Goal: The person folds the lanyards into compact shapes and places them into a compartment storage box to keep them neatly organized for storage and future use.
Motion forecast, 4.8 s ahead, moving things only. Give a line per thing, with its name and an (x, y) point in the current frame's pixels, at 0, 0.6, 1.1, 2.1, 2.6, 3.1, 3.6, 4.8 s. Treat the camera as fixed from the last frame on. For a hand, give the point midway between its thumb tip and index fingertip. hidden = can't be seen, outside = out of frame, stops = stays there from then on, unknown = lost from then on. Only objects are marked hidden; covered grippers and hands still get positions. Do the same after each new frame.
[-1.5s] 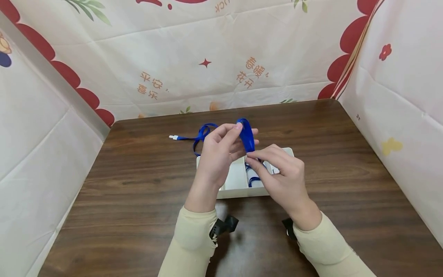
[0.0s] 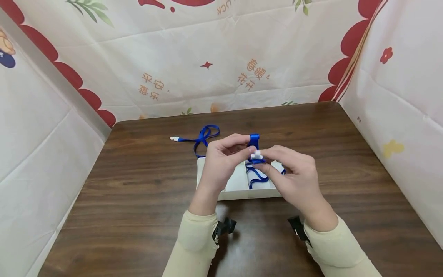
blue lanyard with white clip: (255, 150) (260, 151) (260, 152) (238, 162) (234, 176) (234, 178) (237, 180) (236, 177)
left hand: (258, 144) (263, 149) (260, 151) (227, 169) (223, 173) (223, 174) (223, 173) (201, 140)
right hand: (260, 158) (268, 150) (267, 153) (244, 164) (245, 171) (243, 173) (245, 175) (231, 150)

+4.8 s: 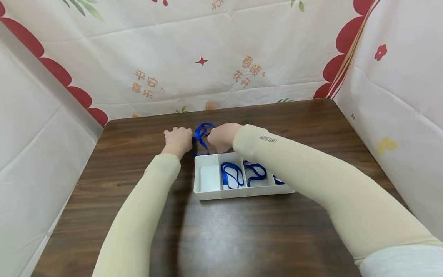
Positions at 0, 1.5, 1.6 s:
blue lanyard with white clip: (201, 135) (220, 124) (220, 126)
left hand: (197, 139) (228, 100) (229, 106)
right hand: (227, 148) (223, 111) (226, 112)

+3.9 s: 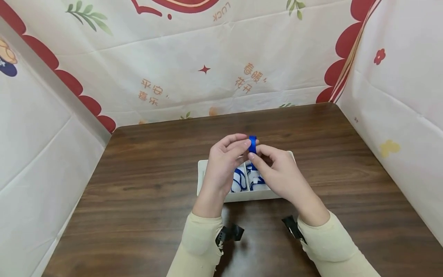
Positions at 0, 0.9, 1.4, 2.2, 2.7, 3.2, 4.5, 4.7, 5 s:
blue lanyard with white clip: (253, 148) (230, 135) (233, 139) (238, 136) (241, 129) (236, 130) (230, 128) (236, 132) (238, 132)
left hand: (256, 139) (243, 106) (238, 107) (254, 105) (258, 106) (250, 108) (248, 101) (253, 99) (259, 99)
right hand: (255, 159) (242, 180) (245, 181) (250, 162) (252, 159) (250, 154) (249, 149) (247, 146) (247, 145)

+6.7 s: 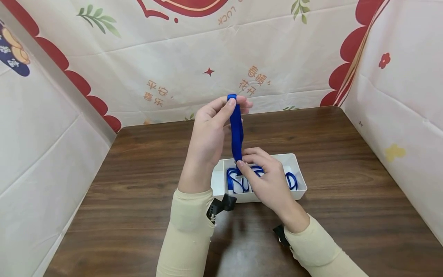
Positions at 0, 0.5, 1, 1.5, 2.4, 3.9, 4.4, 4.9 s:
blue lanyard with white clip: (237, 131) (239, 134) (241, 135) (237, 133) (225, 110) (220, 112) (224, 112) (235, 111)
left hand: (248, 100) (252, 103) (255, 105) (251, 97) (230, 69) (215, 64) (215, 65) (219, 67)
right hand: (244, 162) (249, 156) (248, 153) (250, 150) (250, 160) (264, 175) (267, 175) (285, 157)

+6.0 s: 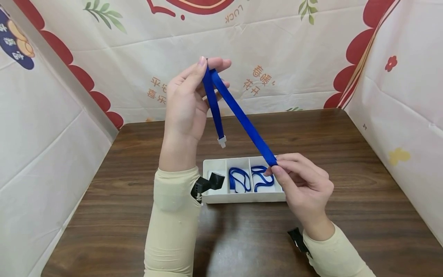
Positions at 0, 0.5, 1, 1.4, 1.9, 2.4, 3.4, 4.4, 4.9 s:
blue lanyard with white clip: (230, 108) (234, 98) (240, 106) (236, 106) (242, 108) (256, 118) (265, 123) (283, 152) (278, 132)
left hand: (221, 60) (235, 55) (249, 56) (242, 55) (253, 59) (281, 84) (274, 118) (292, 142) (281, 119)
right hand: (280, 165) (270, 150) (244, 158) (252, 159) (256, 161) (255, 167) (266, 159) (293, 136) (283, 136)

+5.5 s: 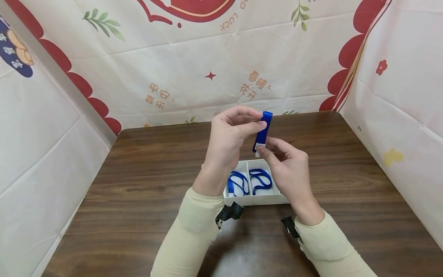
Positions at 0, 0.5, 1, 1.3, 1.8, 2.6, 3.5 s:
blue lanyard with white clip: (262, 133) (262, 133) (262, 133) (261, 130) (260, 130) (257, 125) (258, 135)
right hand: (267, 144) (268, 145) (270, 145) (271, 143) (268, 147) (259, 158) (263, 156)

